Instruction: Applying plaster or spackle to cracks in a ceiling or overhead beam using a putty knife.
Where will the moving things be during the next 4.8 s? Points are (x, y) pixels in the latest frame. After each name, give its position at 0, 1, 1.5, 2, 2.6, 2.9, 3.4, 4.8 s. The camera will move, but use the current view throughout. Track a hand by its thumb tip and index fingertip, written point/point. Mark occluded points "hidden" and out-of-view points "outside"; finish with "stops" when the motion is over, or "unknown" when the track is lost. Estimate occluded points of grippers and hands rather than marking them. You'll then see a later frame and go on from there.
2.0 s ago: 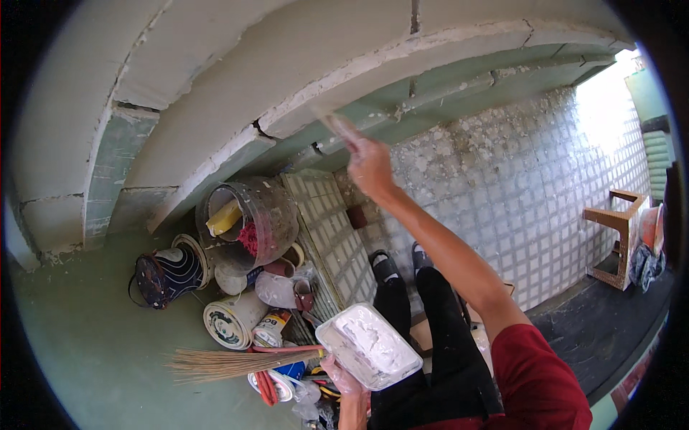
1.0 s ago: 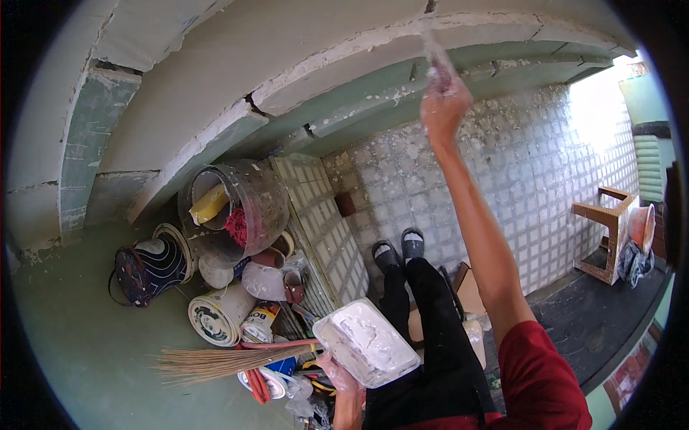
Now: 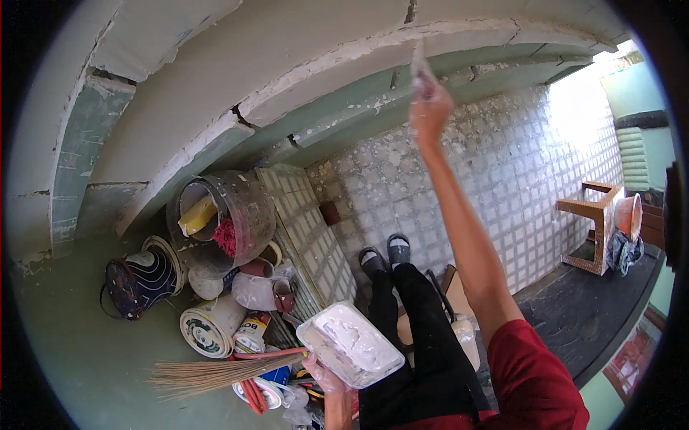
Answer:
white plastic tray of plaster: (350, 345) (362, 337) (362, 336) (359, 338) (357, 330) (376, 319) (404, 311) (440, 307)
red putty scraper: (421, 67) (417, 80) (337, 107) (365, 95) (453, 55) (460, 81) (425, 76) (496, 66)
left hand: (309, 354)/(321, 328) (319, 345)/(331, 320) (323, 343)/(334, 318) (315, 345)/(331, 320) (313, 340)/(325, 314) (335, 333)/(342, 308) (367, 323)/(371, 297) (408, 322)/(404, 295)
right hand: (413, 86)/(419, 70) (416, 99)/(411, 79) (361, 123)/(348, 97) (381, 111)/(370, 86) (446, 75)/(445, 52) (458, 96)/(459, 76) (429, 95)/(425, 71) (488, 77)/(495, 58)

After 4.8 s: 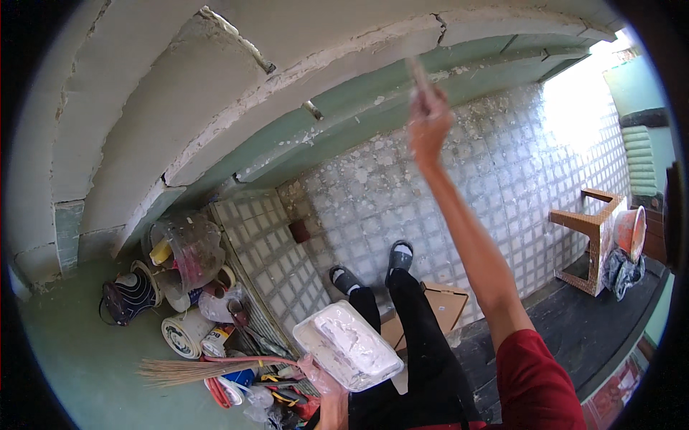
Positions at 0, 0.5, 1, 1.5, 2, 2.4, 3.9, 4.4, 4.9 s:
white plastic tray of plaster: (348, 345) (364, 343) (352, 346) (347, 346) (346, 344) (350, 344) (344, 345) (338, 347) (330, 350)
red putty scraper: (419, 81) (352, 100) (372, 102) (386, 101) (313, 120) (436, 64) (343, 93) (360, 81) (378, 79)
left hand: (305, 355)/(317, 328) (317, 352)/(333, 326) (309, 356)/(323, 331) (305, 356)/(316, 329) (304, 351)/(318, 327) (307, 352)/(322, 326) (302, 352)/(316, 326) (295, 354)/(311, 327) (290, 356)/(306, 331)
right hand: (409, 97)/(416, 71) (361, 129)/(343, 106) (382, 126)/(361, 106) (397, 117)/(385, 96) (326, 135)/(317, 119) (423, 78)/(430, 58) (360, 122)/(342, 103) (375, 116)/(355, 94) (373, 95)/(376, 78)

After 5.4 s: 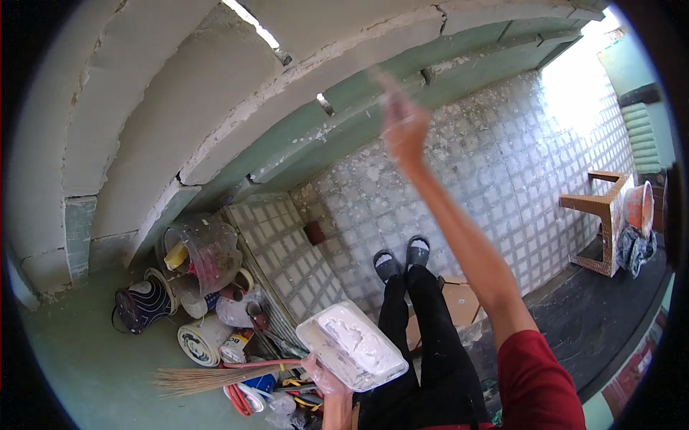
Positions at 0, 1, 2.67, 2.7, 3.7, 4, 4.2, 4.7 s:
white plastic tray of plaster: (351, 346) (365, 330) (352, 337) (352, 337) (347, 337) (348, 337) stops
red putty scraper: (389, 91) (421, 57) (367, 84) (368, 78) (413, 64) (317, 118) (441, 56) (448, 57)
left hand: (311, 353)/(325, 326) (320, 337)/(335, 313) (306, 343)/(321, 320) stops
right hand: (392, 97)/(389, 74) (428, 79)/(416, 60) (374, 111)/(358, 94) (377, 103)/(361, 88) (397, 95)/(399, 64) (340, 131)/(321, 110) (419, 78)/(420, 61) (426, 69)/(423, 62)

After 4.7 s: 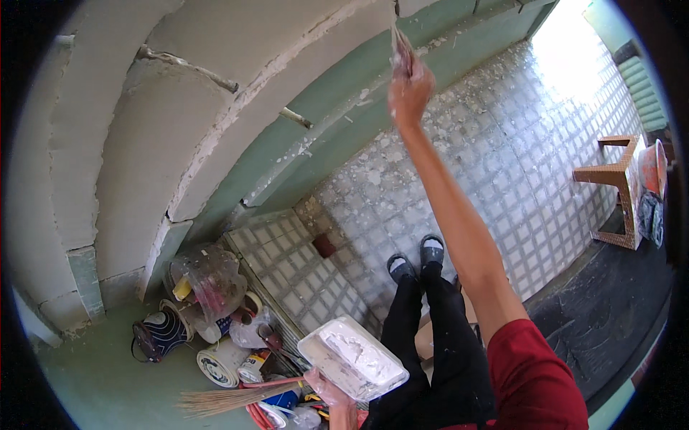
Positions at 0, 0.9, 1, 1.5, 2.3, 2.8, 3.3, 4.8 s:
white plastic tray of plaster: (353, 359) (348, 360) (347, 361) (346, 363) (337, 371) (322, 392) outside hidden
red putty scraper: (401, 48) (361, 55) (323, 85) (382, 41) (354, 60) (285, 203) hidden hidden
left hand: (308, 370)/(322, 345) (305, 372)/(320, 348) (305, 372)/(319, 348) (303, 373)/(320, 348) (296, 382)/(310, 358) (277, 403)/(291, 367) outside/(299, 388) unknown
right hand: (379, 68)/(376, 61) (363, 76)/(361, 68) (327, 104)/(324, 87) (383, 68)/(380, 41) (358, 81)/(354, 51) (305, 213)/(290, 197) unknown

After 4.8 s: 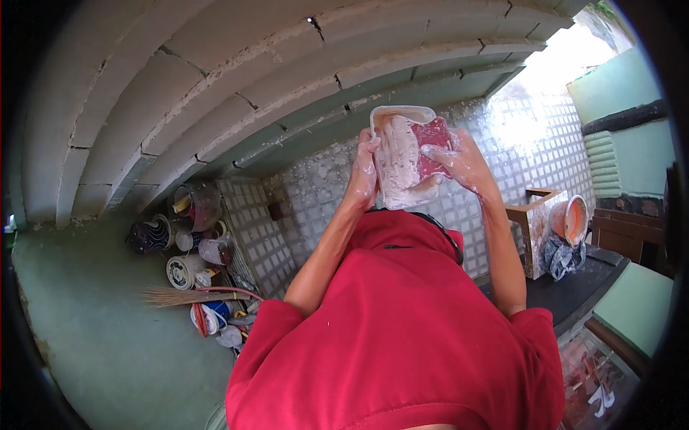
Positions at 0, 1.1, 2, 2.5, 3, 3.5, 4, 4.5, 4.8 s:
white plastic tray of plaster: (405, 157) (451, 149) (384, 169) (370, 205) (364, 210) (366, 214) (372, 213) (373, 220) (373, 220)
red putty scraper: (416, 149) (454, 143) (417, 109) (368, 94) (365, 90) (363, 81) (401, 89) (392, 72) (392, 75)
left hand: (376, 141)/(388, 132) (427, 132)/(431, 130) (356, 176)/(363, 165) (345, 210)/(350, 204) (340, 214)/(347, 210) (341, 218)/(348, 212) (350, 215)/(356, 211) (349, 222)/(356, 219) (349, 223)/(355, 218)
right hand: (427, 151)/(428, 149) (459, 144)/(450, 135) (424, 117)/(417, 110) (368, 100)/(368, 94) (361, 89)/(361, 85) (358, 84)/(356, 81) (399, 97)/(401, 88) (393, 83)/(393, 71) (396, 89)/(391, 74)

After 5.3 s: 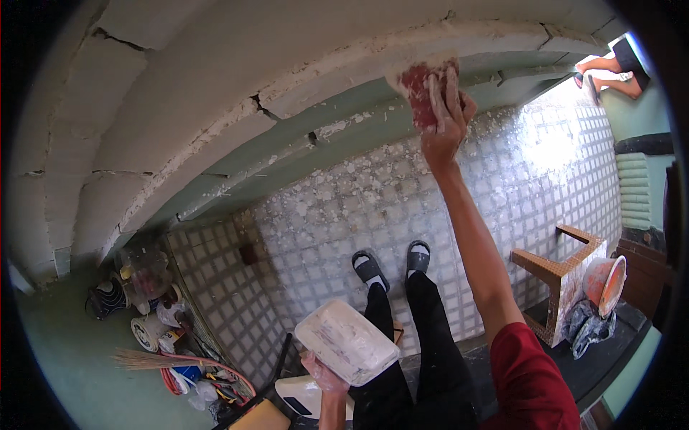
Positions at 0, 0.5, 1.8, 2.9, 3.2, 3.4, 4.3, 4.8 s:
white plastic tray of plaster: (347, 342) (360, 340) (315, 352) (307, 351) (319, 348) (309, 349) stops
red putty scraper: (425, 84) (422, 89) (321, 109) (436, 88) (470, 59) (400, 75) (341, 118) (383, 89)
left hand: (309, 353)/(322, 329) (321, 353)/(333, 329) (274, 362)/(293, 341) (268, 363)/(285, 337) (275, 358)/(293, 334) (267, 360)/(285, 336) stops
right hand: (429, 102)/(428, 76) (436, 111)/(432, 85) (325, 135)/(310, 114) (431, 105)/(436, 87) (464, 77)/(471, 61) (395, 93)/(397, 75) (346, 140)/(332, 119) (376, 104)/(370, 87)

